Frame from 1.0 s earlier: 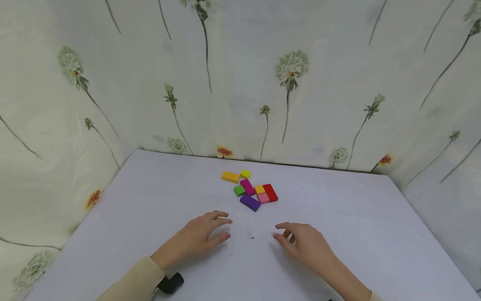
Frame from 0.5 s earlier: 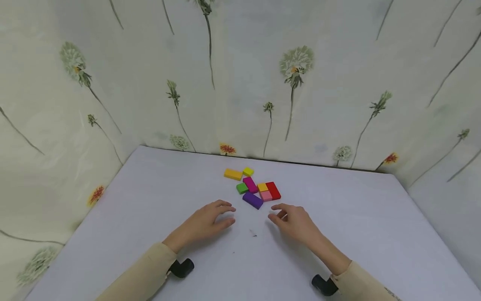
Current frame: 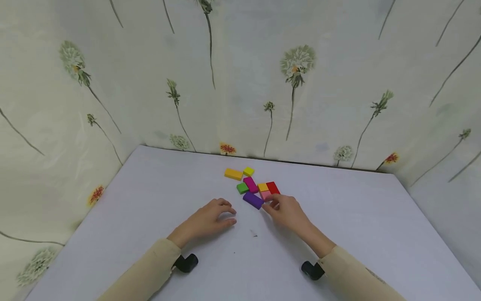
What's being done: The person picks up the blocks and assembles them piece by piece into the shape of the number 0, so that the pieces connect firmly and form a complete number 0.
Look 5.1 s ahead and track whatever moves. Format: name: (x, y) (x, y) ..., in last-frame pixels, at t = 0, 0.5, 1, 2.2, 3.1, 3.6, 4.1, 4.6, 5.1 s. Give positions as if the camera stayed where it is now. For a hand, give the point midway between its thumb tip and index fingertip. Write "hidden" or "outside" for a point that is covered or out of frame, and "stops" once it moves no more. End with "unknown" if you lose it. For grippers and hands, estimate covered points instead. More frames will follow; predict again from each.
purple rectangular block: (253, 200) (253, 200) (253, 201) (252, 204) (252, 204) (254, 205) (254, 208) (257, 213) (255, 219)
left hand: (245, 216) (246, 204) (248, 189) (251, 188) (250, 187) (250, 188) (251, 188) (249, 191) (245, 191)
right hand: (272, 202) (267, 201) (266, 202) (265, 204) (266, 204) (268, 203) (269, 207) (271, 211) (270, 217)

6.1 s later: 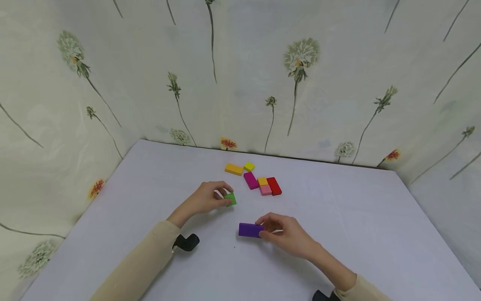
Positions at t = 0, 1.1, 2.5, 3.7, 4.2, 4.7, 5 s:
purple rectangular block: (251, 230) (248, 250) (250, 255) stops
green square block: (230, 199) (228, 209) (228, 213) (226, 225) (227, 232) stops
left hand: (242, 197) (240, 206) (240, 209) (238, 220) (240, 228) stops
right hand: (266, 227) (265, 246) (265, 252) stops

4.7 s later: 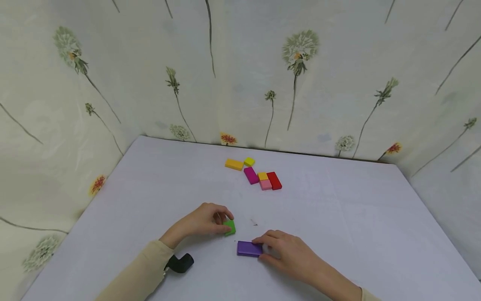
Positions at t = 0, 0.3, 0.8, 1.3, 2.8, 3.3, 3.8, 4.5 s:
left hand: (241, 223) (241, 223) (240, 230) (241, 232) (250, 256) stops
right hand: (265, 247) (265, 247) (265, 247) (265, 247) (279, 209) (276, 196) (270, 192) (271, 194)

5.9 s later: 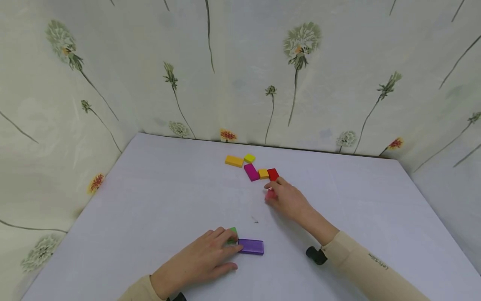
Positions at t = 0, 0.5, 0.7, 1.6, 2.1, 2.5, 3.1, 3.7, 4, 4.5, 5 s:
light pink square block: (271, 195) (274, 199) (274, 204) (270, 213) (269, 217) (270, 223) (270, 225) (270, 224) (270, 227) (271, 232) (271, 237)
right hand: (274, 193) (281, 194) (280, 197) (277, 207) (278, 211) (280, 218) (278, 219) (278, 220) (277, 222) (278, 227) (278, 232)

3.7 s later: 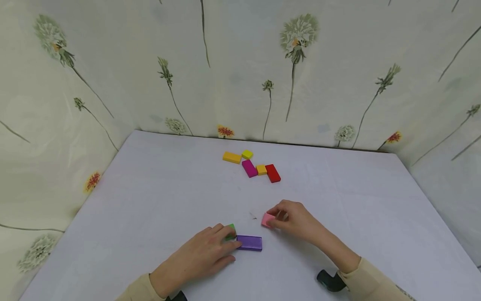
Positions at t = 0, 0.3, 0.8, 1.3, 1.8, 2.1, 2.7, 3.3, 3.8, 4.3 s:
light pink square block: (268, 221) (269, 224) (269, 229) (269, 233) (269, 236) stops
right hand: (276, 216) (275, 218) (276, 223) (276, 228) (275, 230) (275, 230) (273, 240) (268, 252) stops

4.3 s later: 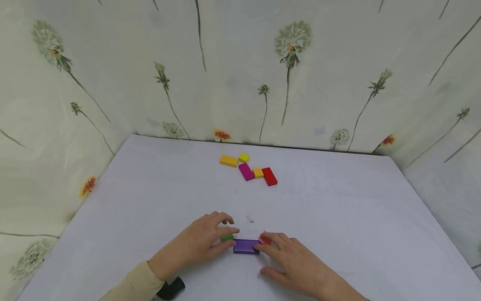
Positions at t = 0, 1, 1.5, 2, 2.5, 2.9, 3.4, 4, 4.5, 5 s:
left hand: (246, 236) (237, 197) (240, 187) (246, 180) (252, 175) (254, 170) stops

